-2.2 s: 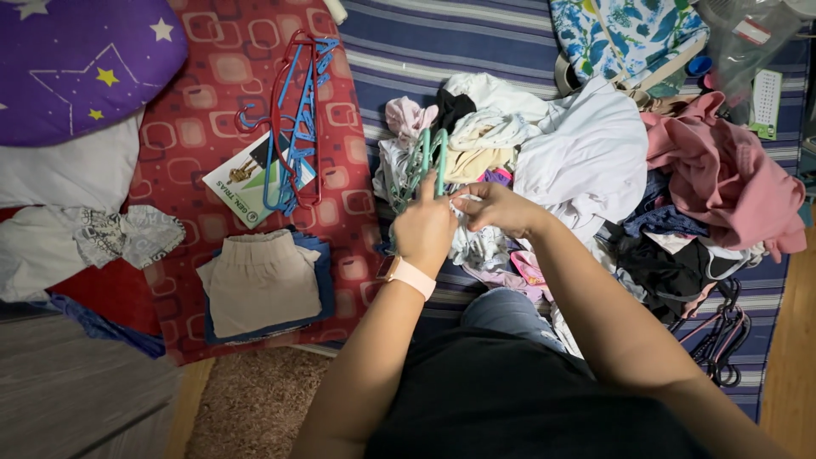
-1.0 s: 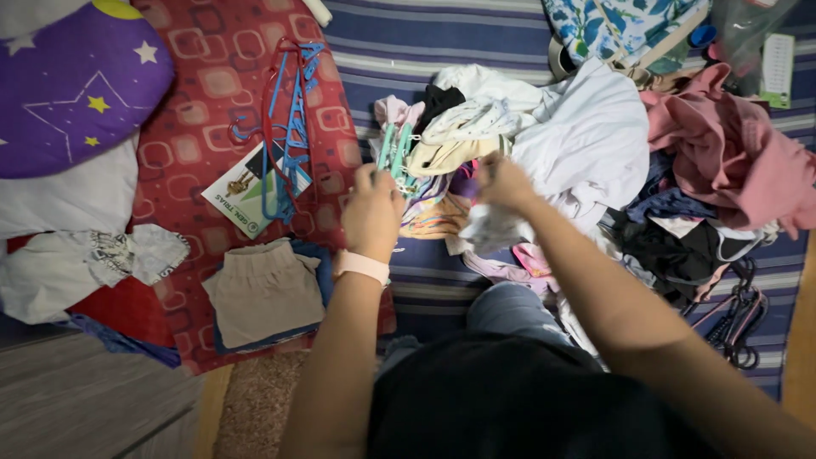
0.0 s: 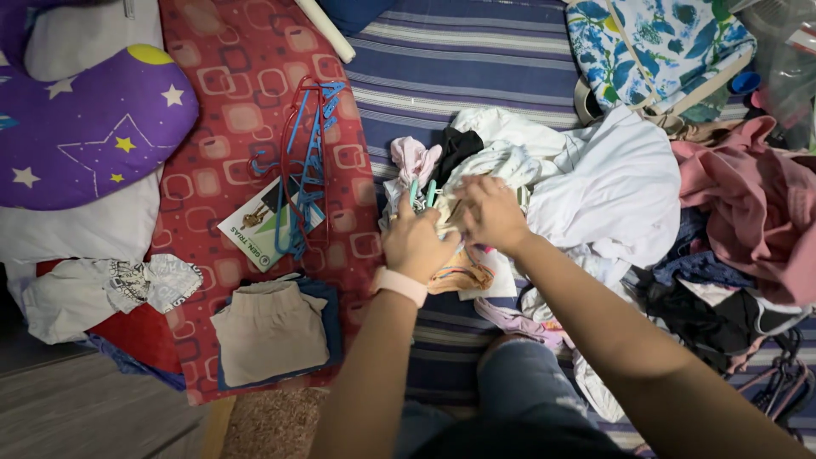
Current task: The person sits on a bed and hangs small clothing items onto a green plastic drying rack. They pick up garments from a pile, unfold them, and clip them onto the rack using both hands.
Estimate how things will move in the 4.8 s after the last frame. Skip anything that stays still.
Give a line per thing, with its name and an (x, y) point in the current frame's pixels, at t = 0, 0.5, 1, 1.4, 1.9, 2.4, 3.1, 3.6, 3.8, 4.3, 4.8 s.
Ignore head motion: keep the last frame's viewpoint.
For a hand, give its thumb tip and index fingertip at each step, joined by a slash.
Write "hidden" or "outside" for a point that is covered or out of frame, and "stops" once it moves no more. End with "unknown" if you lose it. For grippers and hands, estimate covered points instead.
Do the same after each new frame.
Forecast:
green plastic clip drying rack: (418, 210) (393, 247) (371, 280) (422, 192) (409, 203) (407, 202) (406, 199) (399, 197) (399, 198) (401, 205) (404, 207)
white dotted underwear: (495, 166) (490, 161) (490, 151) (579, 147) (573, 188) stops
cream underwear: (449, 217) (449, 217) (449, 217) (449, 217) (467, 207) (467, 221) (448, 244) (409, 205) (411, 203) (433, 254) (433, 267)
left hand: (450, 237)/(437, 215) (422, 188)/(423, 190) (432, 194)/(435, 197) (427, 198)/(427, 178) (405, 223)/(399, 177) (411, 225)/(399, 188) (398, 220)/(398, 194) (393, 220)/(388, 188) (392, 221)/(388, 187) (393, 225)/(390, 190) (397, 228)/(396, 196)
right hand: (460, 233)/(456, 197) (454, 204)/(448, 190) (465, 216)/(447, 192) (580, 206)/(570, 185) (421, 244)/(418, 225) (419, 237)/(418, 225) (423, 240)/(407, 221) (412, 233)/(410, 223) (412, 228)/(407, 218) (428, 248)/(411, 230) (429, 254)/(421, 240)

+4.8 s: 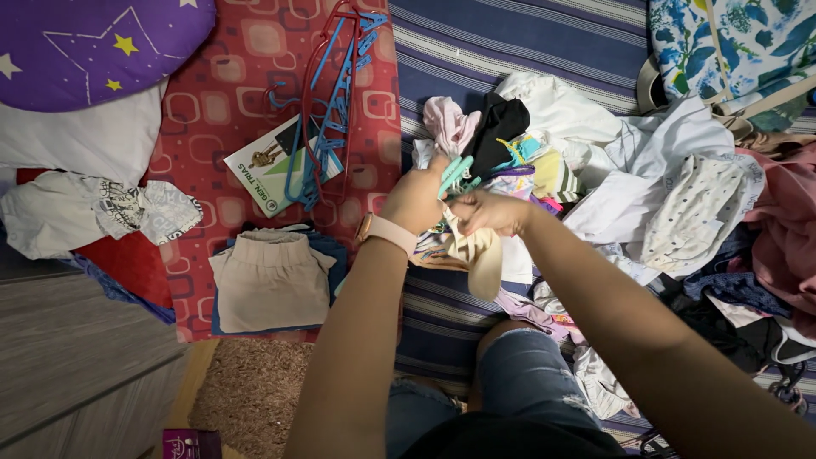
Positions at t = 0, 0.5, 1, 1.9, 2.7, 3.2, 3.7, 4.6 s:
green plastic clip drying rack: (453, 180) (449, 188) (446, 185) (402, 207) (411, 225) (396, 218) (380, 214) (458, 300)
cream underwear: (479, 258) (450, 281) (616, 253) (660, 208) stops
orange dotted underwear: (436, 259) (436, 259) (436, 259) (435, 278) (447, 286) (558, 292) (704, 260) (708, 277)
pastel patterned underwear with purple trim: (507, 187) (507, 187) (507, 187) (405, 249) (442, 276) (608, 242) (732, 216) (726, 233)
left hand: (439, 202)/(446, 165) (442, 197)/(448, 163) (455, 197)/(441, 180) (366, 256)/(337, 250) (438, 259)/(423, 263) (415, 250)/(407, 244) (389, 251)/(398, 247) (451, 321)/(442, 297)
right hand: (463, 235)/(458, 219) (436, 265)/(423, 246) (577, 240)/(577, 235) (427, 277)/(428, 257) (443, 297)/(444, 272) (557, 295)/(532, 256) (602, 245)/(619, 217) (502, 191)/(482, 158)

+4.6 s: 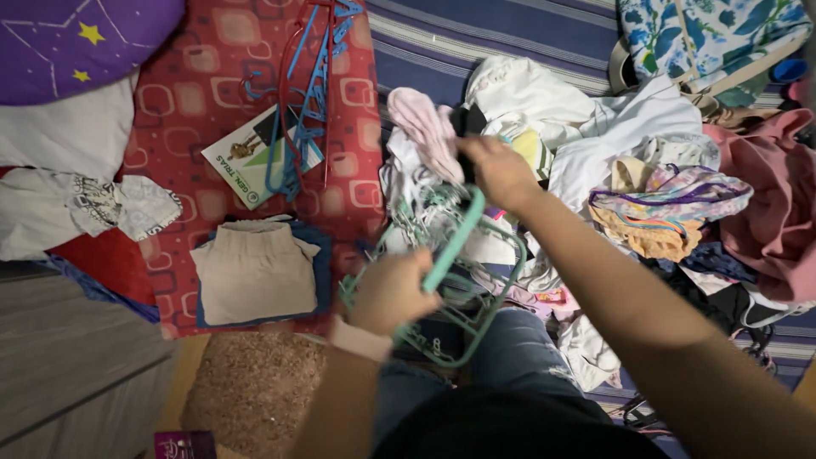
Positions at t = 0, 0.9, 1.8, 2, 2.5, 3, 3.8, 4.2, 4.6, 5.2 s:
green plastic clip drying rack: (440, 278) (438, 297) (446, 295) (441, 295) (442, 293) (441, 286) (438, 288) (440, 290) (441, 289) (437, 295)
light pink underwear: (425, 130) (544, 237) (536, 251) (525, 251) (515, 257) (518, 254) (511, 250) (512, 251) (514, 250) (504, 250)
left hand: (435, 298)/(425, 277) (499, 238)/(500, 225) (509, 242)/(506, 237) (504, 243)/(501, 238) (502, 246)/(501, 239) (498, 243)/(505, 239) (497, 233)/(494, 227) (498, 231)/(495, 224) (502, 234)/(499, 227) (500, 217)/(499, 215)
right hand: (477, 171)/(456, 139) (554, 255)/(516, 215) (519, 244)/(521, 245) (519, 244)/(522, 239) (518, 247)/(520, 240) (525, 268)/(524, 239) (513, 239)/(512, 237) (519, 249)/(505, 235) (517, 247)/(511, 237) (501, 235)/(514, 226)

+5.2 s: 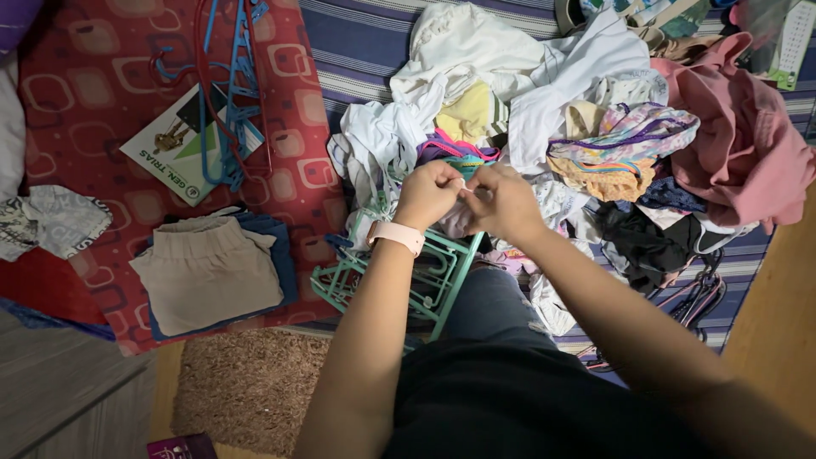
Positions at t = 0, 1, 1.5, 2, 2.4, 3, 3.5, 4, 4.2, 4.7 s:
green plastic clip drying rack: (408, 270) (423, 261) (410, 269) (399, 263) (400, 267) (406, 272) (401, 266) (402, 260) stops
light pink underwear: (459, 214) (458, 199) (461, 204) (471, 204) (468, 209) (459, 216) (465, 212) (442, 190) (439, 192) (506, 158)
left hand: (459, 181)/(458, 179) (459, 201)/(459, 198) (454, 202)/(453, 193) (456, 197)/(457, 196) (458, 201)/(453, 193) (456, 203)/(457, 197) (440, 181)/(438, 179) (431, 172)/(432, 173) (426, 169)/(431, 169) (419, 169)/(422, 167)
right hand: (462, 199)/(473, 187) (477, 218)/(466, 198) (484, 231)/(464, 205) (478, 215)/(469, 194) (470, 202)/(467, 201) (478, 222)/(467, 199) (460, 215)/(456, 182) (449, 208)/(450, 176) (451, 207)/(452, 180) (550, 140)/(564, 114)

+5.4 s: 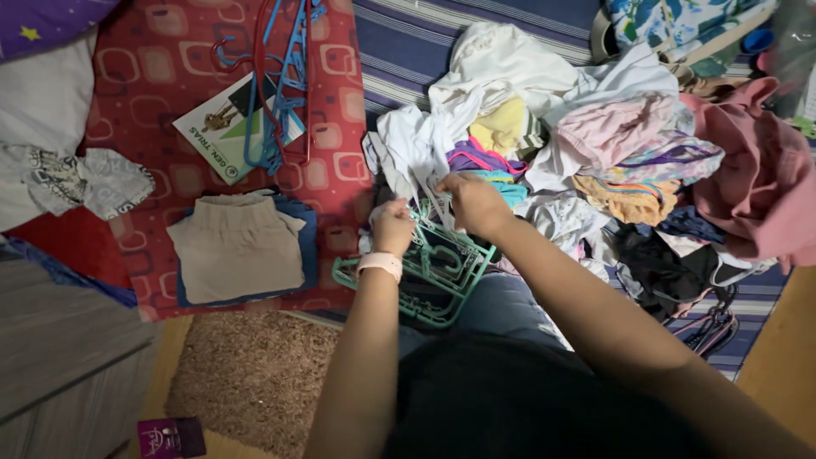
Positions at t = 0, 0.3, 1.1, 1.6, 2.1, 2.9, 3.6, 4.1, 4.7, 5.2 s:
green plastic clip drying rack: (418, 265) (410, 246) (401, 227) (401, 222) (403, 227) stops
left hand: (410, 219)/(407, 202) (418, 224)/(420, 215) (430, 208)/(431, 201) (433, 207)/(432, 209) (433, 210)/(431, 208) (431, 207)/(427, 208) (434, 206)/(428, 215) (433, 200)/(432, 204) stops
right hand: (458, 211)/(442, 186) (458, 235)/(450, 212) (443, 203)/(443, 203) (446, 209)/(445, 207) (440, 204)/(444, 196) (439, 207)/(441, 200) (440, 213)/(443, 210) (445, 217)/(445, 217) (444, 223)/(443, 220) (440, 223)/(445, 222)

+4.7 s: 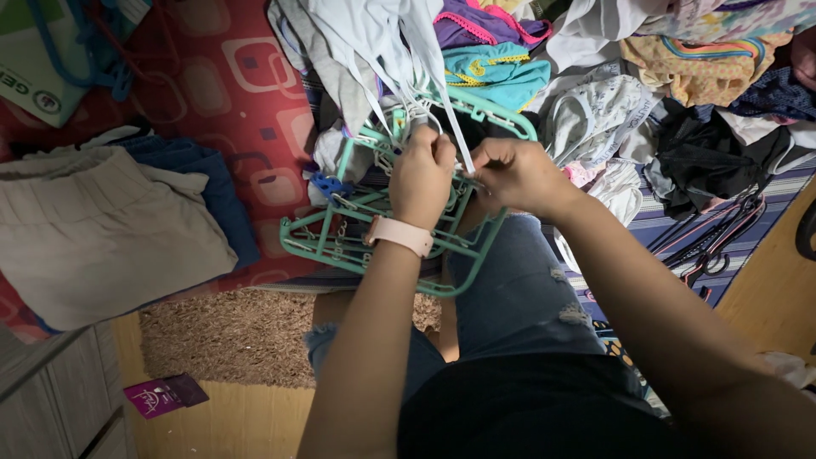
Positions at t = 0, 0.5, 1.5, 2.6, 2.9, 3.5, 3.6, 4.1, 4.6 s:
green plastic clip drying rack: (412, 198) (407, 191) (408, 185) (412, 182) stops
white strappy camisole: (376, 31) (380, 27) (383, 18) (387, 16) (386, 17) (389, 20) (389, 20) (398, 20) (398, 25)
left hand: (445, 137)/(437, 144) (442, 143)/(438, 150) (456, 141)/(453, 142) (447, 144)/(444, 136) (449, 141)/(444, 133) (452, 146)/(454, 133) (451, 144)/(456, 130) (455, 145)/(462, 136) (458, 142)/(456, 137)
right hand: (473, 181)/(472, 176) (462, 175)/(470, 171) (467, 160)/(471, 152) (459, 156)/(462, 163) (461, 149)/(472, 152) (455, 162)/(461, 165) (455, 164)/(460, 167) (458, 178)/(460, 171) (462, 172)/(465, 164)

